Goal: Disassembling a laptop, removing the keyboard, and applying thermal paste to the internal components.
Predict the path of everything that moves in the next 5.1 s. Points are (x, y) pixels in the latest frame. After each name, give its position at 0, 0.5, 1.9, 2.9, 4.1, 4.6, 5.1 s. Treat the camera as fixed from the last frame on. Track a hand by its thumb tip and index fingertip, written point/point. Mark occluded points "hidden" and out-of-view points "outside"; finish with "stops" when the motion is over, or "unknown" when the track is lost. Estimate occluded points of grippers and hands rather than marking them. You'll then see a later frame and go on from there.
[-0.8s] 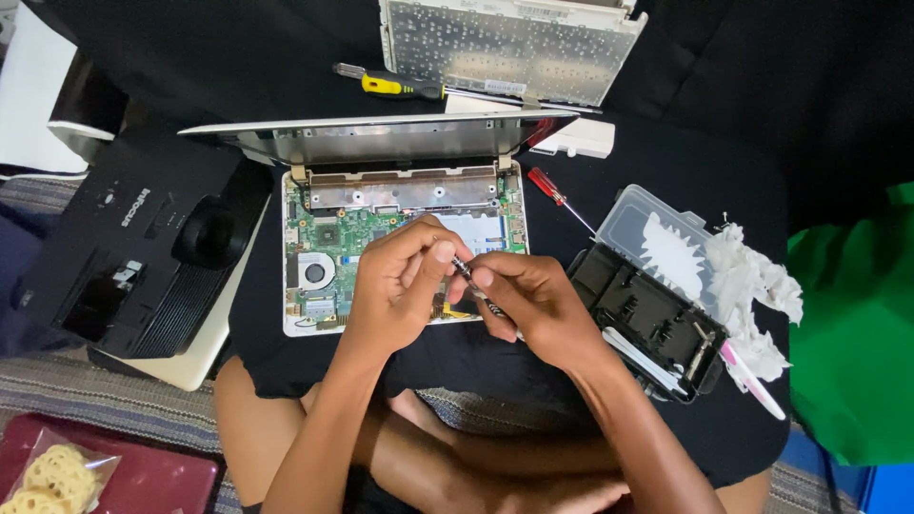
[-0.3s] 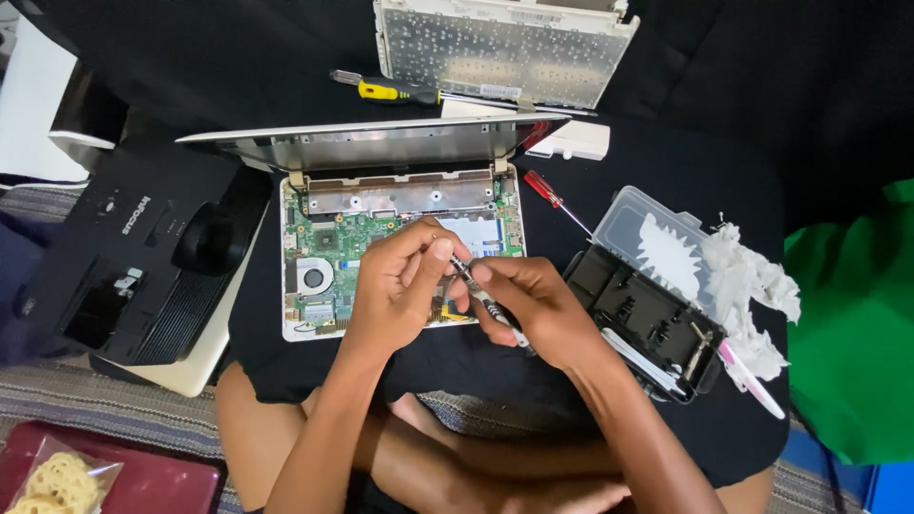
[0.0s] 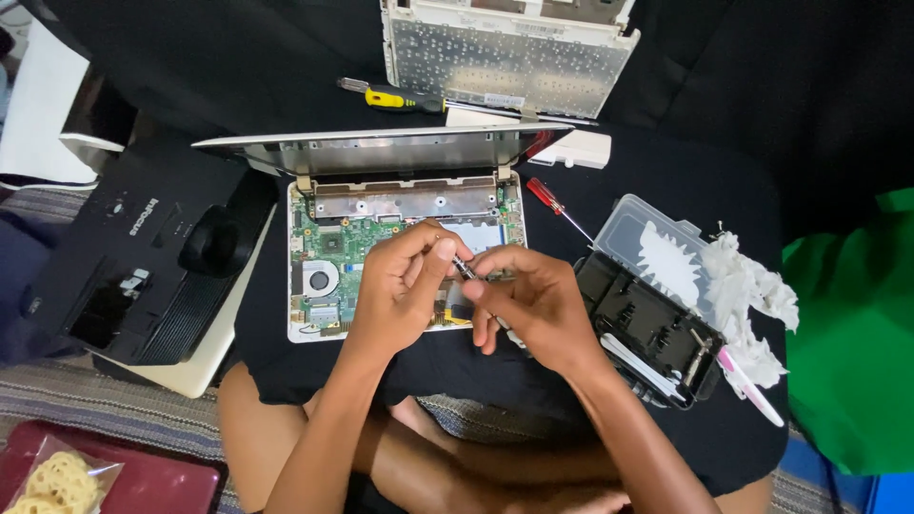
gray and black precision screwdriver: (494, 308) (496, 316) (471, 212) (414, 249) (417, 244) (405, 244) (406, 248)
left hand: (448, 238)/(471, 259) (441, 238)/(472, 249) (418, 269)/(434, 263) (381, 257)/(404, 251) (409, 249)/(424, 221) (401, 255)/(422, 214) (394, 247)/(411, 230)
right hand: (474, 290)/(474, 287) (478, 280)/(455, 285) (453, 216)/(453, 248) (398, 266)/(441, 279) (403, 256)/(428, 261) (401, 261)/(432, 265) (404, 268)/(395, 250)

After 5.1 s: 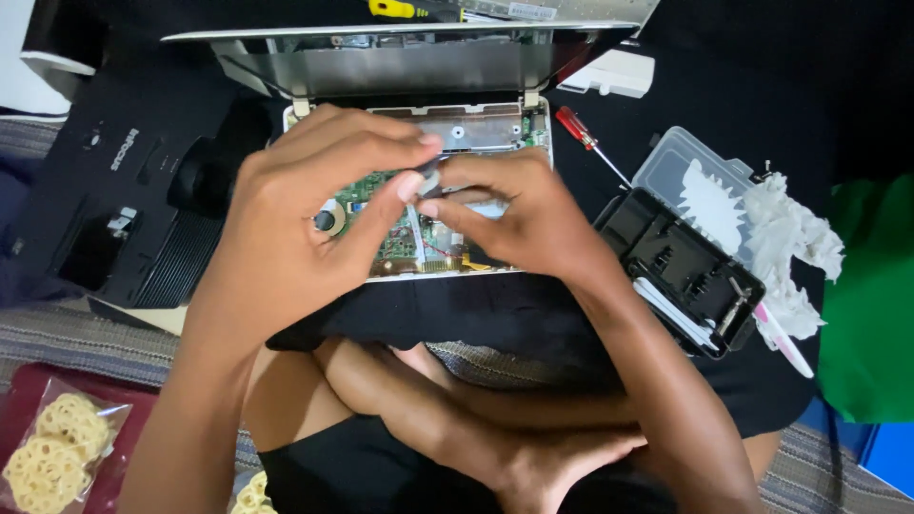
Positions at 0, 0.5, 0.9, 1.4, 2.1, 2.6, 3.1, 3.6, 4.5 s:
gray and black precision screwdriver: (427, 181) (428, 185) (433, 172) (418, 159) (468, 125) (538, 118) (811, 216) (860, 250) (688, 260)
black tool case with clear hinged lid: (684, 240) (684, 240) (684, 240) (684, 240) (684, 240) (684, 240) (684, 240) (676, 253) (649, 247)
left hand: (416, 176)/(436, 156) (429, 170)/(448, 155) (415, 183)/(452, 124) (424, 152)/(386, 164) (437, 221)/(424, 202) (432, 220)/(428, 218) (596, 293)/(594, 292) (603, 305)/(607, 302) (560, 273)/(569, 266)
right hand: (421, 206)/(411, 185) (415, 212)/(409, 186) (422, 191)/(464, 202) (420, 210)/(405, 173) (458, 147)/(481, 166) (539, 142)/(539, 149) (787, 228)/(818, 210) (794, 266)/(825, 237) (637, 318)/(699, 225)

